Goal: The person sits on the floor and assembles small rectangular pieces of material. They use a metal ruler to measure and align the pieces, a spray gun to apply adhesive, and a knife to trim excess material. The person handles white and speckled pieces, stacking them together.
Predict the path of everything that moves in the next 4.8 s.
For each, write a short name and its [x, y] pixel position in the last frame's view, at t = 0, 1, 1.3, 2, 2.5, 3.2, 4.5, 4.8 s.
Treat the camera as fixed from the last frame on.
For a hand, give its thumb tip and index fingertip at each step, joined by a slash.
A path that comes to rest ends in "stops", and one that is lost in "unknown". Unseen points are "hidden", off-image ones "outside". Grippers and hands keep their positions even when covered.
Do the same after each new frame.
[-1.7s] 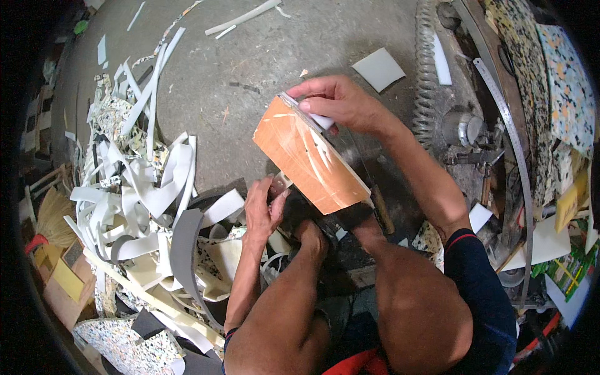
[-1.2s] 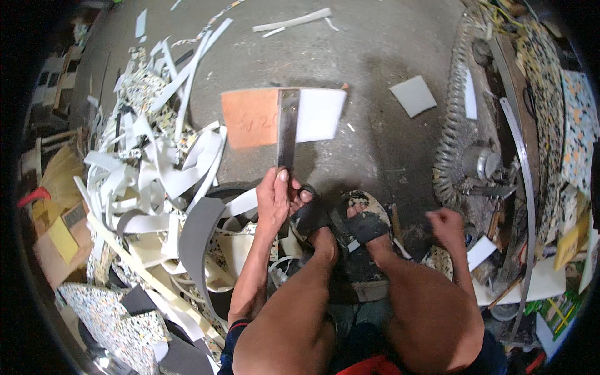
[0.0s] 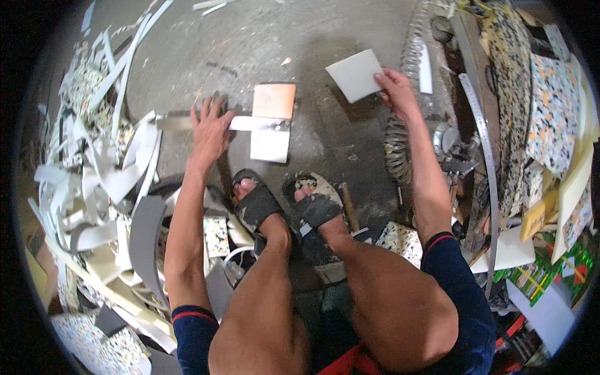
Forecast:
white foam square: [356, 76] [273, 92] [271, 92] [269, 87] [264, 84] [272, 88] [271, 94] [273, 95]
left hand: [225, 130]/[234, 112] [253, 110]/[252, 110] [252, 106]/[251, 108] [240, 90]/[238, 87] [238, 92]/[240, 90] [255, 87]/[256, 81] [250, 98]/[252, 93] [251, 98]/[252, 93]
right hand: [375, 77]/[374, 72] [295, 77]/[291, 73] [292, 75]/[288, 72] [294, 64]/[291, 60] [282, 100]/[280, 93] [295, 82]/[296, 69] [291, 87]/[290, 75] [292, 87]/[290, 75]

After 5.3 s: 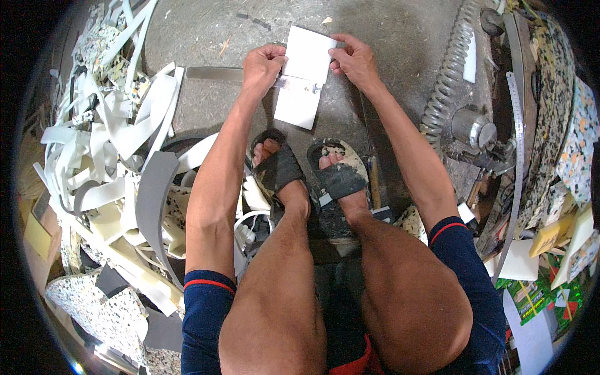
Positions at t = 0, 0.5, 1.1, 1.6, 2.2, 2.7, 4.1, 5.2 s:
white foam square: [308, 54] [311, 52] [309, 54] [310, 55] [316, 55] [313, 57] [325, 72] [335, 64]
left hand: [284, 59]/[284, 54] [286, 56]/[287, 52] [285, 57]/[286, 52] [286, 58]/[286, 55] [295, 58]/[288, 57] [272, 83]/[268, 66] [262, 93]/[271, 78] [295, 93]/[284, 72]
right hand: [330, 50]/[331, 39] [333, 48]/[332, 36] [333, 50]/[331, 39] [331, 54]/[330, 44] [332, 50]/[336, 42] [326, 48]/[333, 29] [321, 59]/[318, 48] [321, 50]/[320, 46]

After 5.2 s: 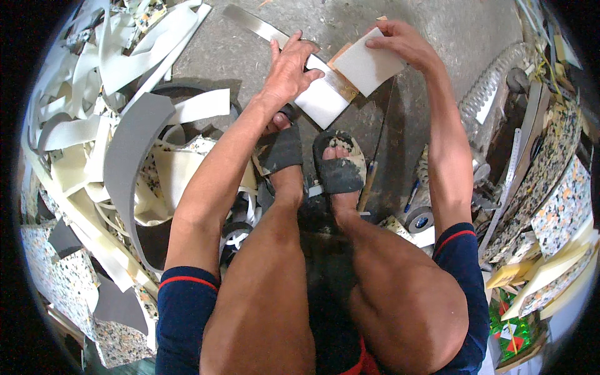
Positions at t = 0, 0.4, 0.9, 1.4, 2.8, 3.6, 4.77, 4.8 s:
plywood board with metal bracket: [332, 80] [331, 79] [330, 79] [335, 85] [332, 87] [326, 83] [320, 82] [320, 78]
white foam square: [369, 62] [361, 61] [360, 62] [360, 63] [364, 72] [351, 57] [343, 57] [343, 52]
left hand: [319, 75]/[316, 51] [318, 77]/[315, 54] [318, 76]/[316, 52] [318, 79]/[331, 69] [299, 70]/[311, 61] [314, 80]/[330, 63] [272, 64]/[281, 46] [269, 63]/[275, 47]
right hand: [368, 44]/[365, 40] [359, 44]/[355, 41] [357, 44]/[353, 40] [359, 45]/[359, 39] [379, 55]/[381, 51] [309, 114]/[340, 77] [338, 120]/[360, 91] [348, 130]/[370, 105]

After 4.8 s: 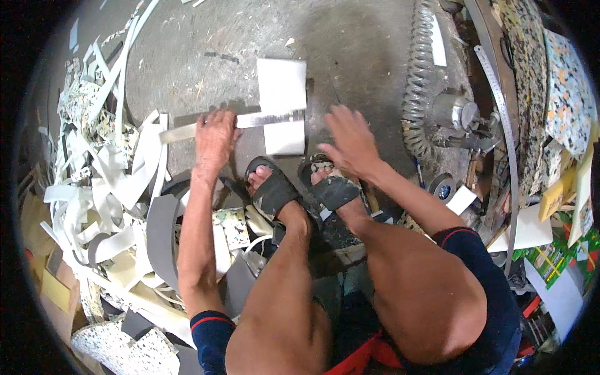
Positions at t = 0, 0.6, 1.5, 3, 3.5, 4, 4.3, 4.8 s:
plywood board with metal bracket: [277, 116] [246, 68] [254, 72] [257, 73] [258, 71] [255, 76] [267, 67] [240, 67]
white foam square: [282, 84] [289, 49] [290, 41] [288, 43] [290, 42] [292, 51] [323, 58] [279, 37]
long knife with wooden handle: [371, 197] [366, 159] [327, 87] [335, 94] [375, 145] [355, 50] [364, 57] [416, 68]
wedge-shaped white foam offcut: hidden hidden hidden [295, 44] [295, 44] [299, 53] [331, 63] [375, 64]
left hand: [233, 127]/[230, 112] [264, 108]/[245, 105] [282, 73]/[281, 57] [279, 69]/[281, 55] [298, 97]/[281, 88] [282, 112]/[275, 112] [279, 128]/[272, 129] [248, 131]/[239, 123]
right hand: [322, 146]/[328, 115] [367, 175]/[374, 158] [335, 119]/[341, 99] [340, 117]/[340, 113] [383, 163]/[380, 154] [333, 56]/[336, 60] [336, 53]/[328, 55] [383, 65]/[388, 60]

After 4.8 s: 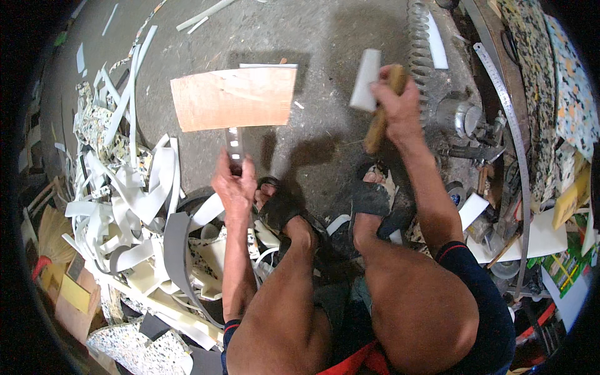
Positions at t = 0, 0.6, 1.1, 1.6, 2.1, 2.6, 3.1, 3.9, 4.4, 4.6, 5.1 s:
plywood board with metal bracket: [234, 99] [272, 91] [271, 90] [271, 86] [273, 86] [274, 86] [274, 92] [248, 114] [185, 123] [97, 158] [92, 237]
white foam square: [267, 66] hidden hidden hidden hidden hidden hidden hidden hidden [78, 189] [90, 253]
long knife with wooden handle: [392, 92] [361, 109] [345, 107] [340, 105] [334, 101] [339, 104] [384, 138] [394, 150] stops
wedge-shaped white foam offcut: [366, 81] [401, 60] [401, 60] [401, 60] [401, 60] [401, 60] [401, 60] [401, 60] [401, 60] [394, 66] [191, 29]
thin white foam strips: [203, 15] [203, 15] [203, 15] [203, 15] [203, 15] [203, 15] [203, 15] [203, 15] [203, 15] [203, 15] [173, 26]
left hand: [248, 159]/[239, 152] [257, 132]/[244, 115] [299, 123]/[294, 105] [297, 117]/[297, 99] [297, 115]/[298, 98] [298, 115]/[298, 98] [282, 121]/[271, 103] [225, 169]/[216, 165] [198, 181]/[192, 176] [145, 199]/[149, 188] [133, 245]/[136, 243]
right hand: [371, 83]/[377, 75] [375, 136]/[377, 120] [374, 138]/[374, 123] [364, 130]/[364, 116] [358, 124]/[358, 111] [365, 130]/[364, 115] [401, 175]/[405, 158] [310, 103]/[301, 110] [403, 63]/[401, 60] [410, 60]/[405, 55] [219, 11]/[216, 9]

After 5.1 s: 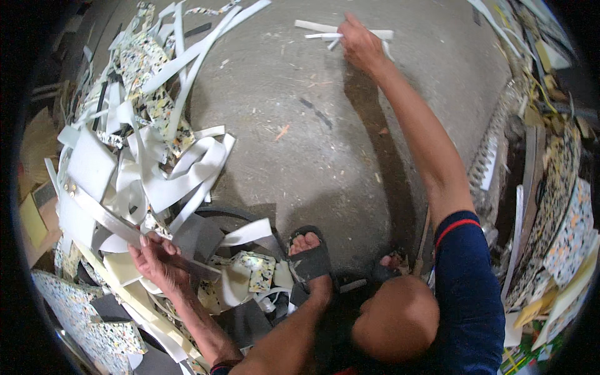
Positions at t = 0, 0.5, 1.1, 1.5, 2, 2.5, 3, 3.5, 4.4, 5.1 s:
plywood board with metal bracket: [86, 199] [146, 298] [392, 93] [438, 70] [406, 80] [362, 70] [367, 78] [377, 89] [349, 90] [399, 105]
white foam square: [77, 217] [97, 192] [288, 71] [364, 26] [329, 60] [281, 69] [290, 75] [315, 82] [282, 82] [347, 89]
metal spray gun with coiled hose: [495, 254] [495, 254] [495, 254] [499, 258] [548, 310] [536, 290] [529, 293] outside [507, 305] outside
left hand: [140, 237]/[142, 234] [99, 267]/[88, 268] [359, 240]/[361, 230] [414, 203]/[410, 200] [402, 192]/[399, 187] [377, 185]/[379, 181] [377, 182]/[378, 181] [371, 178]/[366, 179] [355, 175]/[356, 177] [377, 186]/[372, 185]
right hand: [349, 37]/[347, 33] [187, 200]/[186, 186] [455, 261]/[468, 259] [481, 239]/[481, 236] [530, 275]/[523, 244] [534, 279]/[512, 236] [530, 274]/[508, 233] [486, 345]/[465, 294] [503, 259]/[480, 234] [475, 332]/[457, 290]

